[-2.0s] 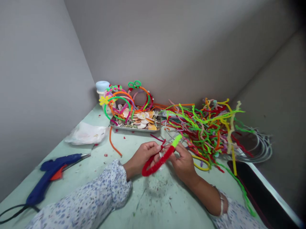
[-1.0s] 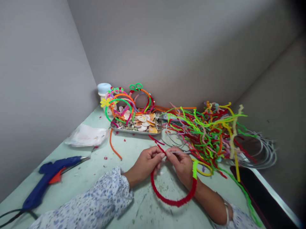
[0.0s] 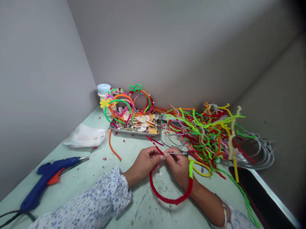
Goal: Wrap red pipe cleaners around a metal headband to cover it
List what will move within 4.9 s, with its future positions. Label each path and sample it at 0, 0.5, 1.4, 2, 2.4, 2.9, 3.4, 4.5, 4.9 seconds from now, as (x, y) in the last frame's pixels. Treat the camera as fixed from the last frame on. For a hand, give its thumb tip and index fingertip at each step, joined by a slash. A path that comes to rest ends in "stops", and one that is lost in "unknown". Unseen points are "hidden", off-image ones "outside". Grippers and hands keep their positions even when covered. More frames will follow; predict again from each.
headband wrapped in red pipe cleaner: (165, 200) (164, 198) (164, 185) (161, 184) (161, 184) (161, 188) (159, 185) (156, 188) (157, 176)
right hand: (166, 153)/(164, 156) (167, 152)/(164, 154) (166, 151)/(165, 156) (166, 152)/(165, 158) (166, 151)/(166, 159) (166, 152)/(165, 159) (165, 153)/(165, 160) (165, 151)/(172, 164) (170, 149)/(167, 157)

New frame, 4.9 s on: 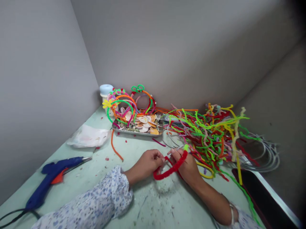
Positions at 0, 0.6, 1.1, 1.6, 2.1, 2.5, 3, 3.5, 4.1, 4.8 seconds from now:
headband wrapped in red pipe cleaner: (160, 177) (159, 167) (154, 159) (147, 148) (148, 146) (150, 134) (149, 131) (149, 132) (151, 129) (152, 128)
left hand: (166, 160)/(164, 161) (163, 159)/(164, 160) (165, 158)/(163, 162) (162, 159)/(161, 161) (161, 158)/(161, 160) (160, 153)/(163, 154) (165, 156)/(164, 154) (164, 154)/(163, 155) (163, 151)/(162, 157) (166, 157)/(165, 155)
right hand: (172, 150)/(170, 158) (167, 158)/(164, 158) (167, 158)/(166, 161) (166, 159)/(165, 161) (166, 159)/(164, 159) (168, 156)/(167, 158) (168, 155)/(166, 156) stops

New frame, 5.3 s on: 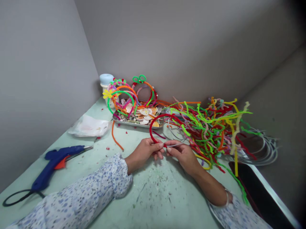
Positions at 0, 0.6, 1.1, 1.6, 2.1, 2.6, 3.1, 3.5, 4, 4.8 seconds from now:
headband wrapped in red pipe cleaner: (155, 119) (154, 119) (155, 120) (155, 120) (154, 120) (155, 123) (155, 122) (156, 121) (165, 117) (167, 119)
left hand: (165, 144)/(164, 147) (165, 145)/(164, 146) (165, 145)/(163, 148) (165, 145)/(162, 148) (164, 146)/(161, 149) (165, 145)/(161, 148) (164, 143)/(162, 146) (158, 135)/(158, 137) (158, 136)/(159, 134) (162, 139)/(162, 139)
right hand: (168, 148)/(165, 144) (172, 144)/(167, 144) (170, 146)/(169, 146) (171, 148)/(169, 147) (170, 148)/(169, 148) (170, 146)/(170, 150) (171, 146)/(170, 149) (183, 137)/(177, 144) (170, 141)/(168, 147) (169, 142)/(165, 144)

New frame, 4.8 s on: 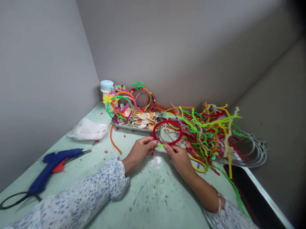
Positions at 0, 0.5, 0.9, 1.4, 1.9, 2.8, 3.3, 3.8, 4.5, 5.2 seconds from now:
headband wrapped in red pipe cleaner: (164, 122) (161, 116) (160, 122) (161, 125) (161, 125) (163, 124) (162, 125) (158, 121) (162, 120) (166, 120)
right hand: (165, 145)/(161, 147) (175, 140)/(169, 142) (177, 141)/(180, 133) (164, 150)/(162, 151) (165, 150)/(163, 152) (166, 152)/(164, 153) (166, 152)/(164, 152) (168, 152)/(166, 149) (166, 153)/(163, 150) (166, 151)/(162, 147)

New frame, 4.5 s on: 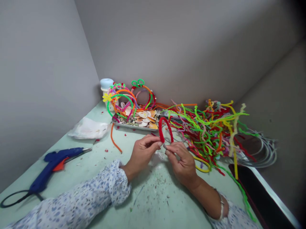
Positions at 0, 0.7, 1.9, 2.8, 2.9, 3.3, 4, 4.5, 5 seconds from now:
headband wrapped in red pipe cleaner: (163, 118) (167, 118) (164, 122) (171, 128) (172, 126) (172, 125) (180, 141) (181, 141) (180, 144)
left hand: (162, 143)/(162, 142) (162, 142)/(162, 141) (159, 139)/(159, 143) (164, 144)/(164, 147) (164, 144)/(164, 147) (163, 144)/(164, 146) (169, 156)/(170, 157) (170, 154)/(170, 155) (167, 151)/(163, 150)
right hand: (168, 152)/(164, 149) (168, 151)/(163, 146) (168, 148)/(167, 143) (172, 148)/(170, 149) (172, 149)/(171, 149) (187, 145)/(181, 138) (174, 145)/(170, 145) (173, 144)/(170, 143) (170, 145)/(168, 144)

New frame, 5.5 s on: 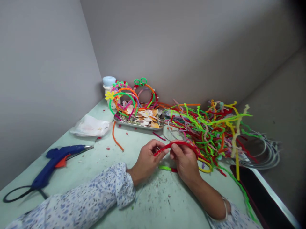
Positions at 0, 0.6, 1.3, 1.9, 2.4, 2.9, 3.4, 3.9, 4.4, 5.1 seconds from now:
left hand: (169, 150)/(165, 149) (169, 150)/(167, 154) (168, 150)/(164, 154) (167, 152)/(167, 155) (167, 148)/(163, 150) (168, 149)/(168, 147) (168, 150)/(168, 148) (167, 150)/(167, 151) stops

